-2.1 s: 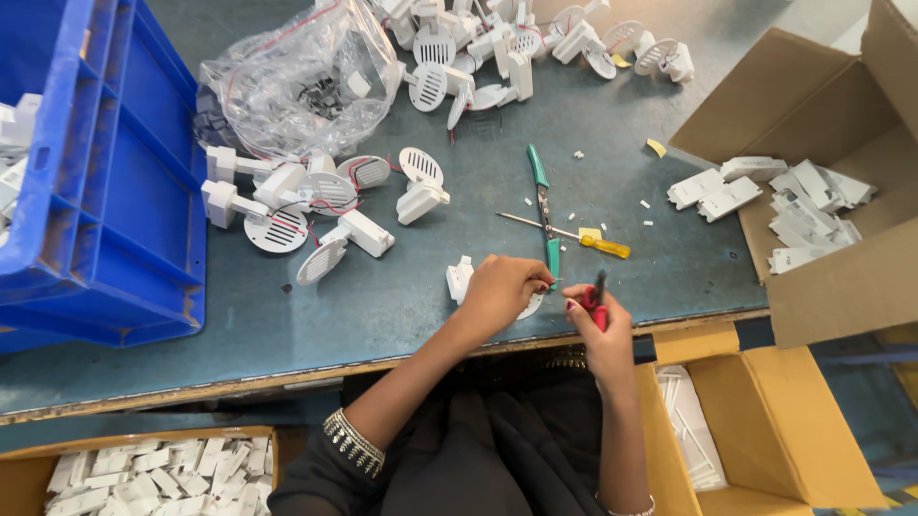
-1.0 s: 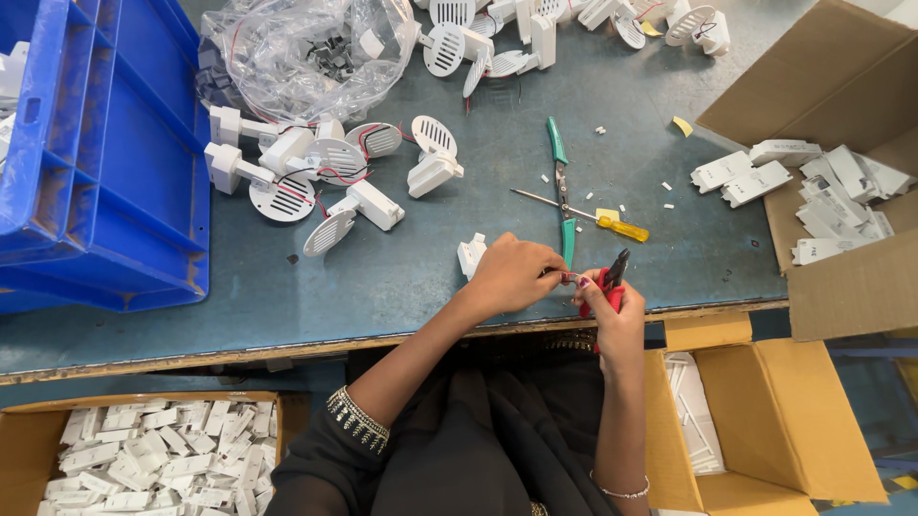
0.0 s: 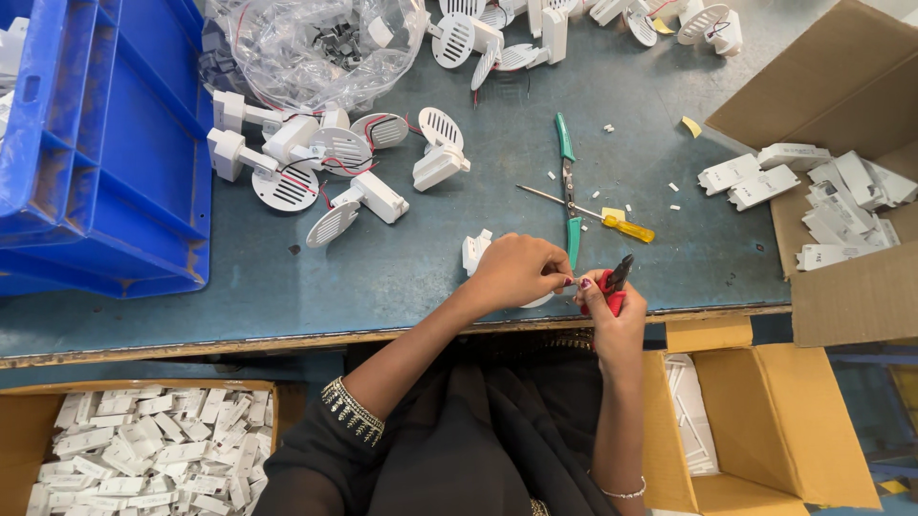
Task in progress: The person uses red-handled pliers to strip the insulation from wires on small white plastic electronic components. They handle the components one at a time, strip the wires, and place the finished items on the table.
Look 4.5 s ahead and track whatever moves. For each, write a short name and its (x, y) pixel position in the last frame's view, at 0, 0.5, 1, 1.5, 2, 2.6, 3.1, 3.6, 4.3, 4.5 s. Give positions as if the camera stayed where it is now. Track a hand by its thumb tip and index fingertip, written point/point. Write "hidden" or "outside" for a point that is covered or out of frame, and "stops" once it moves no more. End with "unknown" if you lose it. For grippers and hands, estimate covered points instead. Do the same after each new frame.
red-handled pliers: (612, 290) (613, 291) (605, 297) (603, 299) (577, 346) (579, 336) (581, 334) (584, 332) (653, 339) (646, 349)
white wired component with slotted disc: (503, 269) (502, 270) (501, 268) (500, 270) (497, 268) (499, 269) (498, 268) (497, 268) (498, 259) (441, 160)
left hand: (566, 281)/(562, 283) (557, 288)/(559, 289) (561, 292)/(562, 291) (564, 291)/(563, 293) (560, 296)/(560, 303) (561, 298)/(561, 305) (560, 297)/(558, 306) (558, 297)/(557, 306) (549, 252)/(554, 257) (430, 118)/(435, 110)
right hand: (586, 279)/(582, 282) (585, 282)/(580, 286) (589, 287)/(584, 291) (594, 288)/(585, 294) (559, 344)/(546, 344) (561, 338)/(553, 335) (557, 339)/(561, 348) (561, 331)/(574, 352) (654, 315)/(648, 321) (651, 328)/(643, 331)

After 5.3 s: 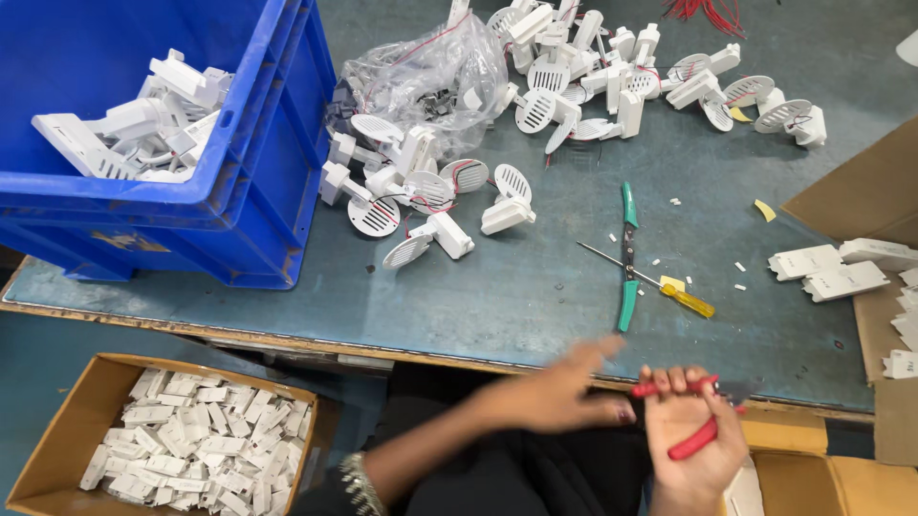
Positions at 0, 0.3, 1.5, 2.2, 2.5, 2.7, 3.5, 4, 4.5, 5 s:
red-handled pliers: (700, 406) (688, 391) (769, 334) (773, 338) (776, 338) (772, 335) (654, 344) (650, 343) (660, 339) (671, 336)
white wired component with slotted disc: (564, 123) (564, 123) (555, 123) (550, 110) (570, 141) (563, 186) (576, 319) stops
left hand: (614, 397)/(608, 324) (633, 390)/(623, 373) (560, 138)/(560, 120) (545, 121)/(540, 107) (561, 132)/(578, 130) (555, 202)/(563, 189) (595, 338)/(601, 335) (592, 341)/(597, 342) (603, 353)/(611, 345) (603, 344)/(607, 341)
right hand: (712, 395)/(694, 386) (699, 385)/(675, 357) (733, 326)/(761, 314) (737, 329)/(765, 317) (739, 328)/(766, 316) (736, 327)/(762, 316) (625, 351)/(632, 331) (617, 346)/(626, 328) (624, 343)/(631, 331) (628, 346)/(640, 328)

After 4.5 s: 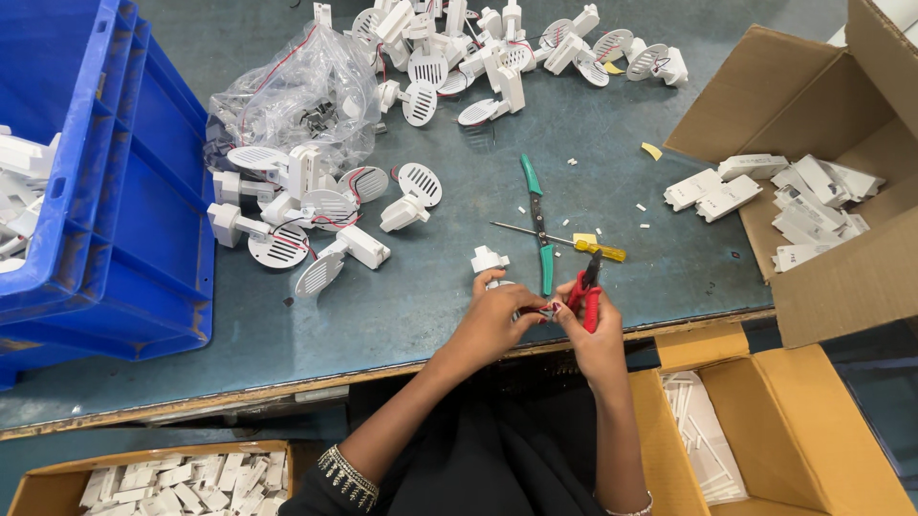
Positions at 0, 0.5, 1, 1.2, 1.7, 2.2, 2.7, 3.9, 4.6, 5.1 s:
red-handled pliers: (587, 292) (595, 287) (600, 288) (595, 289) (599, 288) (598, 292) (545, 361) (546, 355) (650, 264) (641, 253)
white wired component with slotted disc: (499, 288) (502, 288) (501, 287) (500, 287) (500, 287) (499, 289) (487, 292) (485, 292) (460, 246) (372, 214)
left hand: (539, 318)/(545, 309) (537, 310)/(542, 306) (538, 308)/(544, 306) (540, 308)/(543, 307) (542, 306)/(539, 309) (537, 309)/(536, 312) (519, 316)/(524, 315) (515, 319)/(521, 320) (440, 219)/(450, 217) (485, 142)/(474, 142)
right hand: (557, 304)/(561, 291) (559, 306)/(567, 287) (564, 307)/(569, 285) (560, 306)/(566, 286) (560, 302)/(567, 284) (559, 306)/(564, 289) (533, 380)/(523, 365) (536, 373)/(534, 375) (618, 271)/(622, 257) (613, 260)/(617, 246)

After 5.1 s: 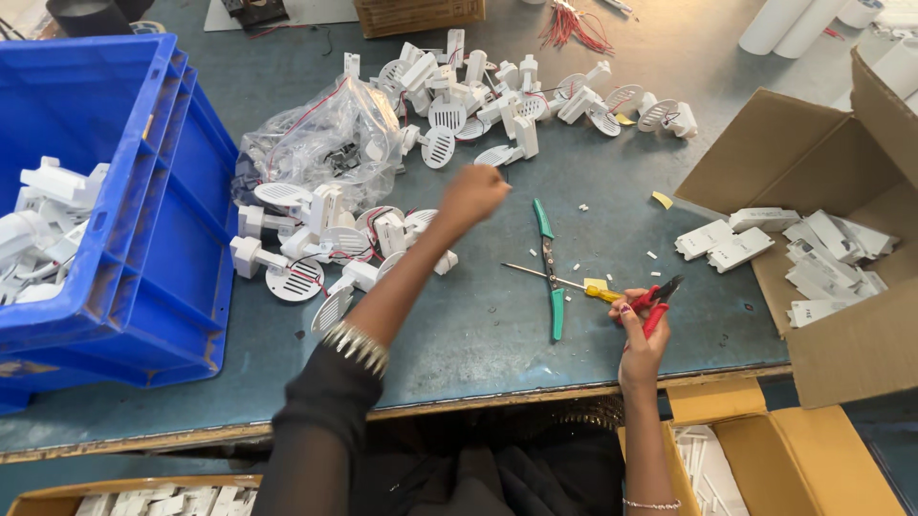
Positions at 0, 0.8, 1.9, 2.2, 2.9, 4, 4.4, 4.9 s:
red-handled pliers: (654, 302) (659, 304) (548, 339) (538, 338) (612, 335) (623, 348) (601, 380) (575, 395)
white wired component with slotted disc: (514, 146) (521, 142) (508, 311) (490, 313) (508, 320) (521, 330) stops
left hand: (504, 187)/(493, 186) (516, 156)/(516, 151) (528, 326)/(535, 314) (518, 323)/(524, 310) (541, 343)/(548, 341) (556, 352)/(560, 353) (550, 354)/(553, 360) (553, 355)/(553, 355)
right hand: (626, 307)/(630, 294) (634, 307)/(638, 293) (520, 345)/(529, 324) (511, 347)/(519, 328) (570, 341)/(579, 324) (579, 351)/(592, 335) (576, 399)/(572, 377) (557, 414)/(551, 395)

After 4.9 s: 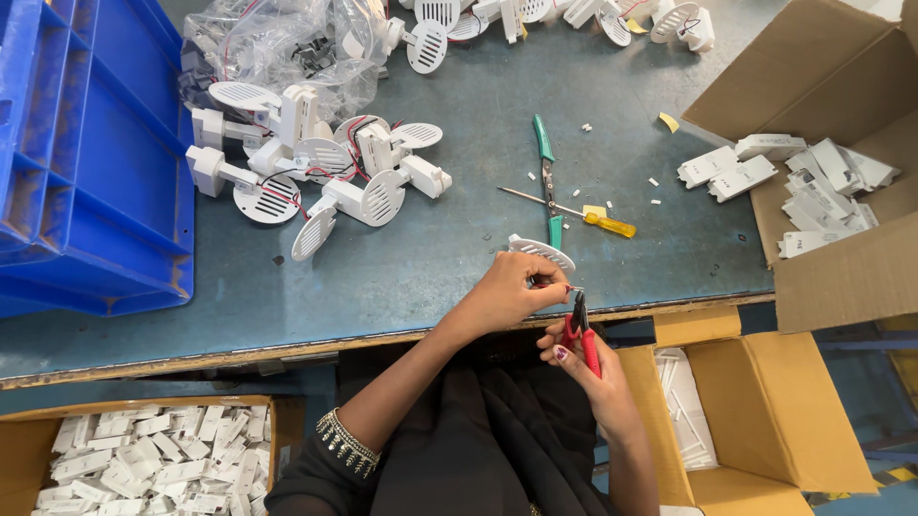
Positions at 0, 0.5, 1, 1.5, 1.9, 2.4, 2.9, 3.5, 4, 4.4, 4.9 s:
red-handled pliers: (579, 330) (581, 328) (582, 327) (584, 326) (589, 328) (663, 254) (652, 233) (656, 230) (659, 229) (669, 238) (602, 274)
white wired component with slotted disc: (535, 264) (534, 264) (534, 263) (535, 265) (536, 265) (494, 239) (393, 235) stops
white wired component with slotted disc: (419, 43) (419, 43) (419, 43) (419, 43) (419, 43) (419, 43) (419, 43) (419, 43) (465, 43) (473, 212) (487, 333)
left hand: (564, 291)/(562, 291) (563, 291)/(560, 292) (561, 291)/(562, 292) (562, 292)/(564, 292) (563, 292)/(564, 291) (500, 210)/(511, 221) (394, 93)/(387, 71) (478, 43)/(457, 29) outside (489, 146)/(503, 146) (551, 299)/(554, 306)
right hand: (562, 349)/(553, 329) (566, 348)/(555, 331) (567, 345)/(557, 329) (568, 343)/(557, 333) (575, 337)/(572, 354) (638, 255)/(636, 247) (633, 231)/(632, 222) (632, 233)/(631, 222) (634, 233)/(635, 221) (637, 241)/(641, 227) (572, 286)/(577, 268)

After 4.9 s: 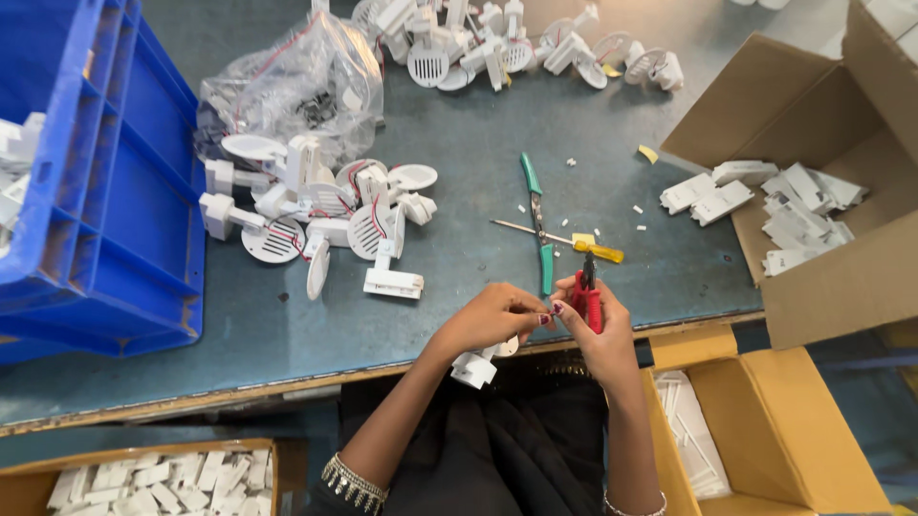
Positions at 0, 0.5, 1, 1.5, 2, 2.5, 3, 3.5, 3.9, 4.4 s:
red-handled pliers: (587, 294) (598, 283) (598, 296) (601, 291) (599, 290) (598, 286) (612, 285) (599, 299) (607, 297) (561, 362)
white wired component with slotted disc: (485, 357) (479, 274) (477, 280) (476, 281) (476, 283) stops
left hand: (542, 320)/(546, 327) (544, 297)/(547, 294) (541, 306)/(538, 304) (538, 306)/(534, 306) (531, 310)/(526, 306) (539, 305)/(546, 301) (540, 309)/(546, 314) (539, 309)/(547, 312) (538, 314)/(544, 316) (530, 329)/(532, 336)
right hand: (560, 306)/(563, 289) (563, 292)/(568, 278) (558, 304)/(566, 285) (561, 301)/(570, 283) (559, 300)/(570, 283) (560, 297)/(569, 282) (574, 297)/(581, 282) (562, 306)/(569, 287) (569, 315)/(574, 295) (551, 381)/(540, 369)

